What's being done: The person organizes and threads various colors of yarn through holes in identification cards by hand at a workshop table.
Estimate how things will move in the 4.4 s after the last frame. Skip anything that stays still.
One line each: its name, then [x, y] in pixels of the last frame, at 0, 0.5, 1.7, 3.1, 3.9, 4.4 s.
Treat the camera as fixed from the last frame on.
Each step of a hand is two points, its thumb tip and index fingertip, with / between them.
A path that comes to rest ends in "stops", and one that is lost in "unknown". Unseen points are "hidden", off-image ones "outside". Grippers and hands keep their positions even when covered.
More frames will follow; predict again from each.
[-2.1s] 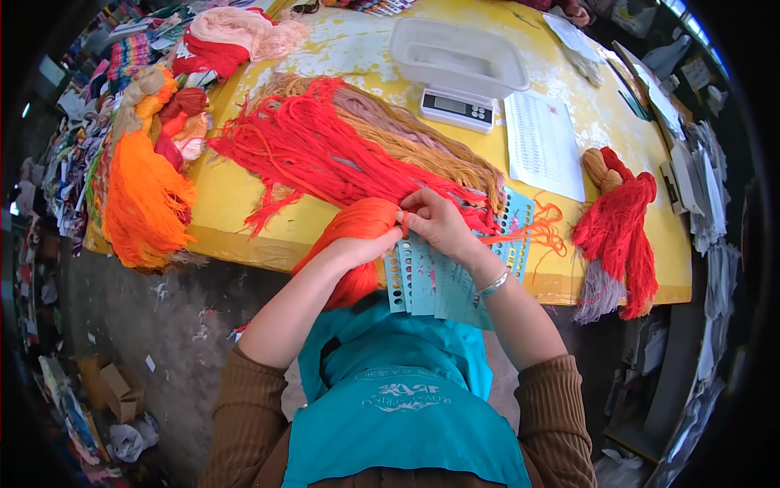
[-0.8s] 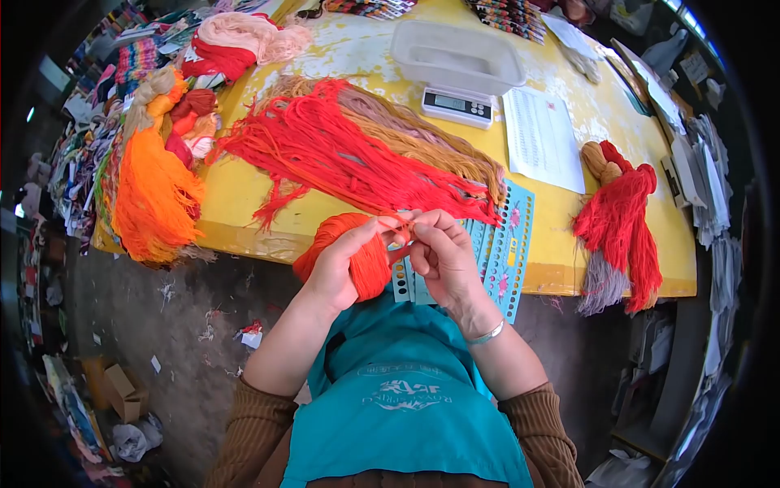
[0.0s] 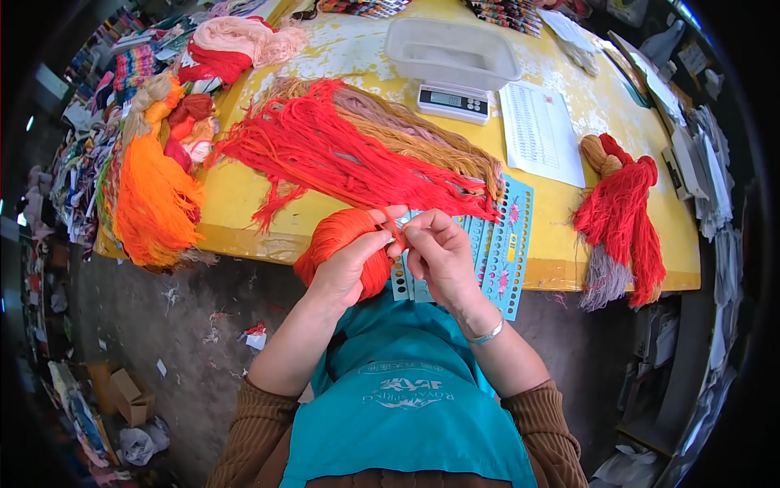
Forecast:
orange-red yarn skein: [345, 242] [345, 240] [346, 241] [197, 291] [352, 239] [348, 236]
thin orange yarn strand bunch: hidden hidden hidden [612, 248] [522, 239] [525, 241]
left hand: [385, 230]/[401, 212] [382, 235]/[398, 214] [381, 234]/[397, 215] [110, 274]/[111, 262] [406, 221]/[407, 226] [401, 214]/[408, 216]
right hand: [412, 230]/[410, 230] [412, 228]/[410, 230] [407, 230]/[405, 233] [711, 200]/[708, 200] [417, 234]/[412, 217] [428, 212]/[429, 209]

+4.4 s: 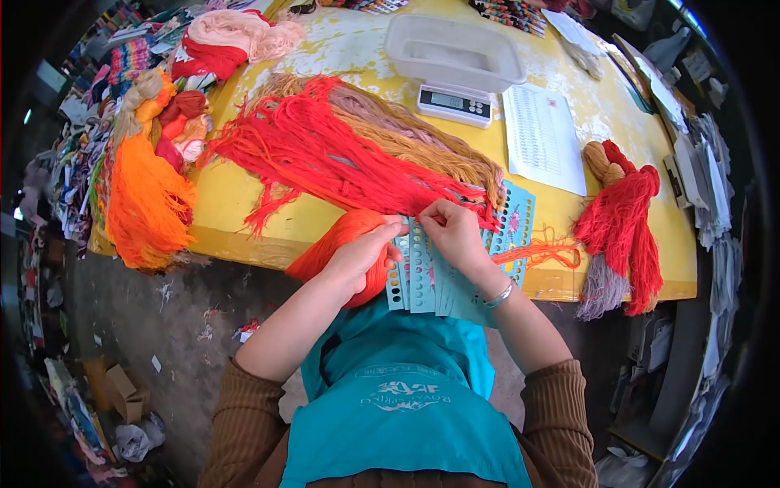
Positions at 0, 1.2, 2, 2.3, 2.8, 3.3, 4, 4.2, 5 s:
left hand: [398, 223]/[404, 224] [403, 221]/[409, 227] [400, 201]/[403, 224] [401, 208]/[402, 228] [397, 214]/[402, 232] [408, 236]/[407, 235] [410, 230]/[415, 233] [412, 231]/[416, 233] [403, 228]/[409, 233]

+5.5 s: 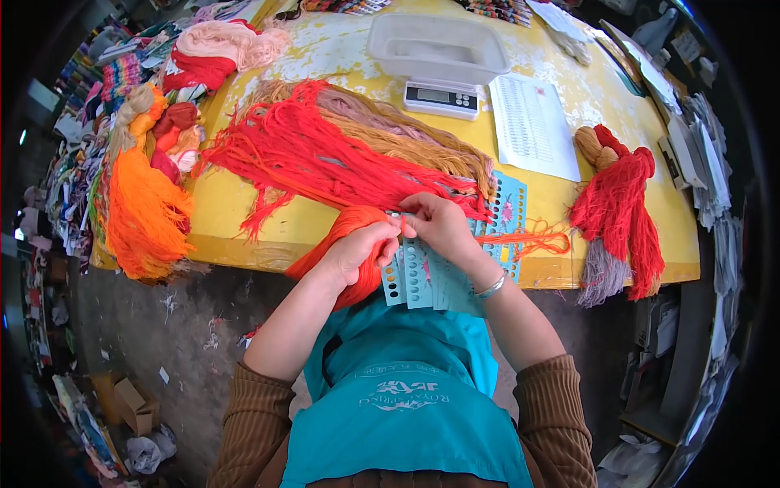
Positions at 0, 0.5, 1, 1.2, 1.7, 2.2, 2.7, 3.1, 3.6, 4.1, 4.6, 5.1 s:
orange-red yarn skein: [344, 237] [352, 231] [242, 224] [243, 215] [221, 243] [248, 243] [237, 226] [243, 225] [340, 308] [346, 300] [340, 298] [356, 306]
thin orange yarn strand bunch: [514, 239] [515, 238] [285, 153] [299, 160] [278, 185] [319, 212] [307, 190] hidden hidden hidden hidden hidden
blue perforated card: [418, 265] [419, 264] [325, 200] [327, 206] [317, 220] [407, 264] [411, 262] [411, 265] [410, 267] [423, 250] [417, 255] [416, 242]
stack of blue perforated cards: [487, 251] [487, 251] [487, 251] [487, 251] [487, 251] [487, 251] [487, 251] [487, 251] [479, 245] [494, 215] [476, 234] [478, 221]
left hand: [395, 227]/[409, 234] [406, 218]/[403, 229] [219, 119]/[215, 132] [240, 120]/[241, 132] [208, 173]/[216, 189] [239, 176]/[244, 184] [212, 133]/[213, 140] [228, 157]/[244, 140] [383, 320]/[385, 322] [401, 297]/[400, 313] [395, 298]/[404, 289] [397, 303]/[416, 280]
right hand: [403, 221]/[406, 209] [404, 212]/[407, 204] [414, 222]/[412, 210] [410, 224]/[411, 212] [308, 245]/[288, 221] [436, 283]/[417, 263] [438, 282]/[420, 262] [438, 286]/[422, 262] [466, 304]/[460, 266] [509, 268]/[505, 235] [468, 290]/[462, 263] [469, 269]/[466, 245]

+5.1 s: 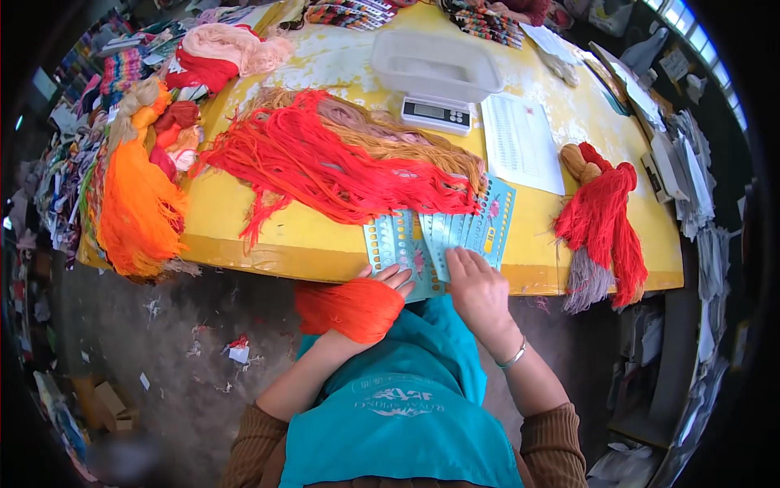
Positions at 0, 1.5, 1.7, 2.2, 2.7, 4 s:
orange-red yarn skein: [351, 309] [368, 295] [366, 295] [369, 294] [330, 289] [353, 298]
stack of blue perforated cards: [469, 229] [465, 237] [451, 248] stops
left hand: [392, 306]/[410, 285] [419, 303]/[435, 285] [423, 302]/[440, 286] [424, 305]/[441, 287] [339, 268]/[374, 246] [380, 286]/[404, 266]
right hand: [461, 273]/[459, 250] [407, 254]/[392, 237] [416, 201]/[401, 184] [462, 189]/[458, 174] [432, 302]/[431, 283] [397, 287]/[393, 283]

